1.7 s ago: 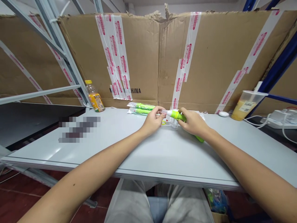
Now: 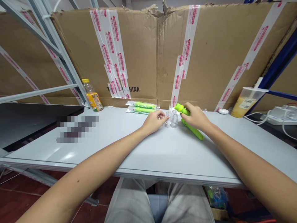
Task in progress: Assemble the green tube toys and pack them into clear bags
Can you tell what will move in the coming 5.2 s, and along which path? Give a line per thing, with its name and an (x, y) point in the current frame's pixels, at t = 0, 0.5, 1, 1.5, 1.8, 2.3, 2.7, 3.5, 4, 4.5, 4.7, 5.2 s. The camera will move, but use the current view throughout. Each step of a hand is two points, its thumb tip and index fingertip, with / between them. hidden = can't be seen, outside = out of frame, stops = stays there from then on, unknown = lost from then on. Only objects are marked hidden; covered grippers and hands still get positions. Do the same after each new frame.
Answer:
green tube body: (187, 113) (178, 120) (178, 120) (180, 121) (180, 121) (177, 121) (178, 120) (176, 122) (178, 123) stops
yellow plastic ring: (180, 108) (170, 117) (170, 116) (171, 118) (171, 118) (168, 118) (168, 116) (166, 119) stops
left hand: (169, 117)/(165, 118) (178, 125)/(171, 114) (172, 119)/(172, 117) (167, 115)/(173, 111) (167, 115)/(175, 114) (175, 122)/(170, 117) (173, 120)/(171, 115) (170, 126)/(167, 118) (170, 122)/(172, 119) (170, 122)/(168, 117) stops
right hand: (182, 114)/(183, 111) (175, 123)/(174, 120) (175, 122)/(176, 123) (174, 124)/(173, 120) (174, 123)/(175, 120) (172, 123)/(172, 120) (172, 122)/(176, 123) (171, 125)/(177, 126) (173, 126)/(174, 126) (173, 125)/(178, 127) stops

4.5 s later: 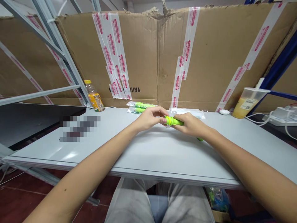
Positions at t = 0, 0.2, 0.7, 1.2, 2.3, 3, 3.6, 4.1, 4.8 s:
green tube body: (179, 123) (179, 123) (179, 123) (177, 122) (198, 114) (202, 127) (200, 127) stops
yellow plastic ring: (168, 121) (168, 121) (168, 120) (165, 118) (157, 118) (157, 126) (160, 126) stops
left hand: (170, 122)/(168, 117) (169, 122)/(167, 118) (169, 121)/(168, 117) (167, 117)/(161, 116) (161, 114)/(160, 112) (158, 122)/(158, 123) (158, 125)/(158, 124) (160, 124)/(160, 123) (154, 118)/(153, 120)
right hand: (173, 126)/(178, 127) (173, 125)/(178, 127) (173, 125)/(178, 127) (171, 125)/(179, 127) (191, 111)/(192, 107) (193, 124)/(197, 121) (190, 124)/(196, 123) (189, 123)/(195, 123) (190, 119)/(194, 121)

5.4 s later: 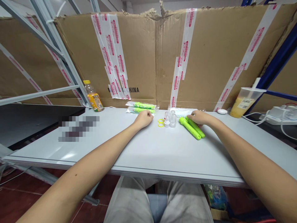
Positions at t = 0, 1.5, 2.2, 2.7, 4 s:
green tube body: (144, 106) (144, 106) (144, 106) (136, 105) (188, 103)
clear plastic bag: (142, 105) (142, 105) (142, 106) (134, 104) (188, 104)
left hand: (152, 117)/(151, 119) (133, 109)/(128, 108) (130, 106)/(125, 106) (120, 99)/(117, 100) (168, 114)/(165, 115)
right hand: (187, 116)/(190, 119) (188, 114)/(191, 119) (186, 113)/(194, 119) (191, 109)/(198, 116) (190, 96)/(193, 100)

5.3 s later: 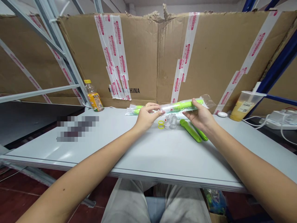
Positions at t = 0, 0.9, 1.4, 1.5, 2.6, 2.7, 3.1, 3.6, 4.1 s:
green tube body: (188, 105) (162, 96) (163, 98) (163, 98) (186, 129) (186, 129) (181, 131) (179, 123) (187, 134)
clear plastic bag: (187, 106) (189, 104) (186, 111) stops
clear plastic cap: (165, 109) (143, 98) (145, 98) (145, 98) (164, 117) (164, 118) (158, 119) (158, 116) (163, 121)
left hand: (165, 112)/(163, 110) (142, 95)/(138, 99) (143, 96)/(138, 100) (143, 96)/(139, 100) (170, 118)/(165, 116) (171, 122)/(163, 119) (167, 117)/(158, 126) (163, 112)/(156, 121) (170, 119)/(157, 125)
right hand: (191, 98)/(191, 101) (197, 102)/(198, 102) (193, 109)/(195, 106) (193, 110)/(196, 106) (179, 124)/(178, 133) (178, 125)/(180, 135) (171, 132)/(180, 134) (170, 126)/(175, 126) (179, 127)/(177, 138)

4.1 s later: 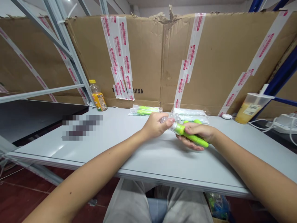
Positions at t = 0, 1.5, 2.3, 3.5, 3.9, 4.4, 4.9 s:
green tube body: (191, 136) (187, 130) (183, 120) (187, 121) (187, 121) (190, 125) (196, 119)
clear plastic cap: (167, 122) (164, 126) (163, 114) (165, 110) (165, 110) (155, 102) (177, 130)
white nozzle tip: hidden hidden hidden hidden hidden (172, 106) (182, 100)
left hand: (174, 120)/(161, 126) (174, 130)/(161, 128) (167, 104)/(161, 117) (169, 110)/(164, 110) (169, 115)/(166, 106) (154, 98)/(151, 104) (182, 133)/(174, 130)
right hand: (184, 128)/(181, 140) (175, 136)/(179, 133) (178, 120)/(176, 115) (176, 121)/(180, 122) (176, 121)/(182, 123) (178, 118)/(185, 120) (183, 112)/(189, 115)

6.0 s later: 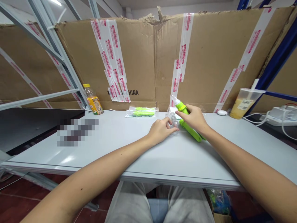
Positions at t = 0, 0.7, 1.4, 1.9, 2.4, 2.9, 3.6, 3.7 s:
green tube body: (189, 117) (185, 123) (190, 113) (189, 113) (189, 113) (183, 118) (177, 122) (178, 122)
white nozzle tip: (175, 100) (167, 113) (167, 127) (167, 128) (167, 128) (167, 132) hidden hidden
left hand: (179, 130)/(171, 126) (163, 110)/(161, 111) (171, 125)/(167, 125) (173, 127)/(168, 126) (173, 126)/(168, 125) (176, 127)/(168, 112) (175, 126)/(170, 120) (173, 124)/(171, 120)
right hand: (177, 112)/(187, 116) (176, 119)/(182, 120) (182, 114)/(190, 114) (182, 115)/(189, 115) (181, 115)/(188, 115) (177, 118)/(181, 119) (170, 123)/(174, 122) (170, 123)/(174, 122)

